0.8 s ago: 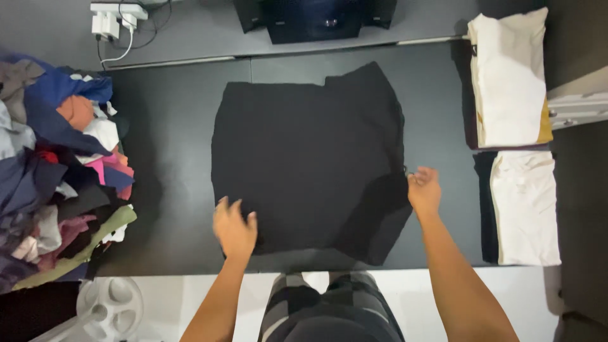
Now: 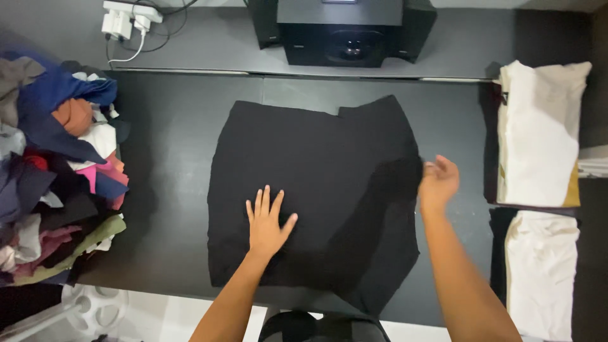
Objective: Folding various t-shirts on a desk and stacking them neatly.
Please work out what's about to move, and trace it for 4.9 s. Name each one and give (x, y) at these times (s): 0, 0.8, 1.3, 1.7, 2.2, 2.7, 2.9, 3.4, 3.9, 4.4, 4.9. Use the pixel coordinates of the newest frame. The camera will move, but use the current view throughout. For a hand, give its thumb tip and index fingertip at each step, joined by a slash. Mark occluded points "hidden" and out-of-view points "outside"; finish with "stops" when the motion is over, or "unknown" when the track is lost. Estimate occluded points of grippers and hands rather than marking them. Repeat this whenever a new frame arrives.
black t-shirt: (315, 199) (315, 199) (315, 199) (314, 203) (317, 216) (317, 182) (316, 172) stops
left hand: (296, 218)/(281, 192) (283, 165)/(264, 139) (253, 276)/(247, 260) (237, 276)/(237, 271) (230, 292)/(229, 287) (233, 214)/(228, 209) (255, 233)/(251, 223) (255, 232)/(257, 229) (259, 215)/(256, 210) (251, 117)/(243, 95) (243, 126)/(238, 121)
right hand: (432, 166)/(440, 160) (366, 178)/(388, 146) (388, 274)/(389, 259) (381, 283)/(379, 275) (398, 287)/(400, 278) (393, 219)/(400, 215) (369, 236)/(377, 220) (382, 238)/(402, 218) (382, 223)/(405, 213) (366, 121)/(379, 101) (388, 121)/(394, 114)

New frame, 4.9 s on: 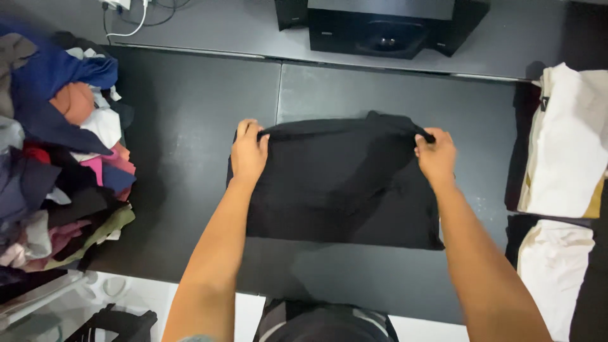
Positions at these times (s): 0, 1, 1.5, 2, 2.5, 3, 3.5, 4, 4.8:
black t-shirt: (337, 181) (336, 210) (339, 213) (342, 212) (334, 214) (358, 228) (380, 224) (374, 222) (428, 224)
left hand: (266, 136)/(260, 130) (247, 250)/(253, 242) (251, 235)/(249, 225) (254, 225)/(228, 217) (245, 232)/(227, 200) (320, 265)/(305, 233) (441, 265)/(445, 229) (342, 223)/(330, 205) (432, 282)/(427, 257)
right hand: (418, 138)/(425, 131) (418, 256)/(418, 243) (421, 232)/(432, 214) (370, 236)/(381, 216) (374, 229)/(388, 205) (413, 230)/(425, 211) (446, 220)/(423, 221) (413, 237)/(422, 220) (447, 223)/(428, 217)

